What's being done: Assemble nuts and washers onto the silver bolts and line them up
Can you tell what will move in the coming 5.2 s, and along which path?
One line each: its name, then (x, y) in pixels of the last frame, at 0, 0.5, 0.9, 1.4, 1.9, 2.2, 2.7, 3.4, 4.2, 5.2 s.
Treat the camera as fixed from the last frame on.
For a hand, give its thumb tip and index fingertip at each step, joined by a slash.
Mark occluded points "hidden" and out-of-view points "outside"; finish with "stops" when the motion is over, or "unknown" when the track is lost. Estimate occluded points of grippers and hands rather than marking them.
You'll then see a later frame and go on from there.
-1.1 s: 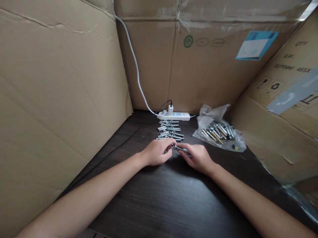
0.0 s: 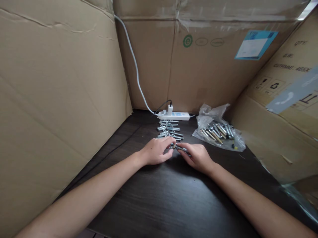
thin silver bolt: (183, 149) (183, 149) (183, 150) (182, 152) (182, 151) (184, 149) (181, 149) (181, 148) (180, 146) (178, 144)
left hand: (171, 150)/(176, 146) (170, 151)/(171, 152) (172, 152)/(175, 147) (173, 153)/(169, 154) (174, 149)/(172, 151) (173, 142)/(172, 148) (173, 144)/(173, 151) (173, 143)/(174, 153) (174, 143)/(173, 153) (176, 141)/(172, 147)
right hand: (180, 152)/(177, 147) (180, 152)/(178, 146) (180, 152)/(177, 146) (179, 154)/(176, 149) (180, 154)/(176, 148) (181, 151)/(178, 146) (179, 151)/(173, 147) (179, 151)/(172, 146) (180, 149)/(174, 148) (183, 144)/(181, 144)

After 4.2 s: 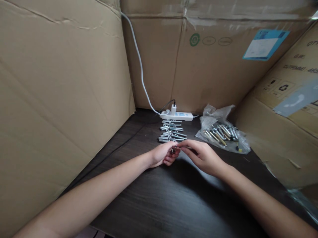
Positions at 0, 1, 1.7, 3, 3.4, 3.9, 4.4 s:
thin silver bolt: (184, 147) (182, 144) (185, 141) (154, 120) stops
short silver sleeve: hidden hidden (177, 138) (147, 119) stops
left hand: (178, 143)/(176, 153) (179, 141)/(175, 147) (176, 137)/(172, 142) (146, 121)/(146, 120) (148, 123)/(149, 119) (148, 121)/(151, 120) (147, 127)/(153, 124)
right hand: (184, 150)/(178, 148) (187, 145)/(185, 145) (190, 145)/(192, 149) (156, 122)/(160, 123) (156, 123)/(160, 125) (194, 148)/(195, 151) (203, 142)/(202, 146)

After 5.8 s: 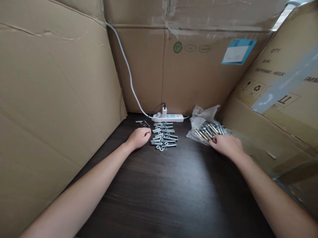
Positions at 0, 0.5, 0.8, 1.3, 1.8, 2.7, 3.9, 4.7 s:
gold anchor bolt: (211, 139) (196, 131) (177, 145) (180, 149) stops
left hand: (149, 133)/(149, 139) (158, 138)/(162, 135) (170, 146)/(172, 144) (174, 151)/(174, 149) (174, 151)/(176, 147) (171, 152)/(172, 151) (169, 151)/(175, 148) (169, 151)/(173, 148)
right hand: (209, 140)/(215, 145) (200, 137)/(201, 137) (181, 149)/(181, 150) (181, 153)/(182, 151) (178, 152)/(183, 157) stops

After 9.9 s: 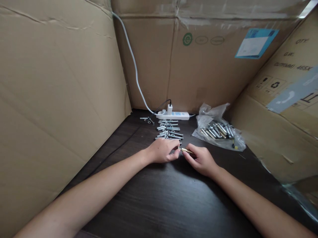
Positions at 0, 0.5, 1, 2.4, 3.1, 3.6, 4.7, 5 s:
gold anchor bolt: (186, 150) (186, 150) (186, 149) (186, 147) (191, 145) (193, 121) hidden hidden
left hand: (178, 151)/(176, 152) (177, 152)/(180, 147) (177, 146)/(178, 147) (181, 145)/(180, 146) (177, 147)/(178, 147) (185, 121)/(183, 121) (190, 124)/(192, 123) unknown
right hand: (184, 154)/(187, 157) (184, 153)/(188, 156) (184, 152)/(188, 156) (187, 149)/(190, 152) (194, 145)/(195, 149) (195, 123)/(197, 125) (195, 120)/(194, 123) (195, 115)/(195, 116)

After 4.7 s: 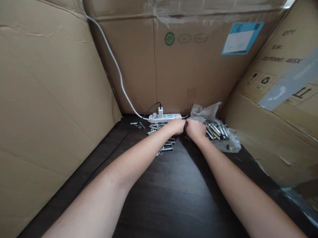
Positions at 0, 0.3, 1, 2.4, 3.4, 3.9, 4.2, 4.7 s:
right hand: (187, 123)/(187, 125) (185, 118)/(187, 118) (214, 138)/(213, 138) (175, 161)/(176, 160) (175, 164)/(172, 159) (174, 165)/(171, 159) (173, 167)/(172, 162) (174, 167)/(172, 162)

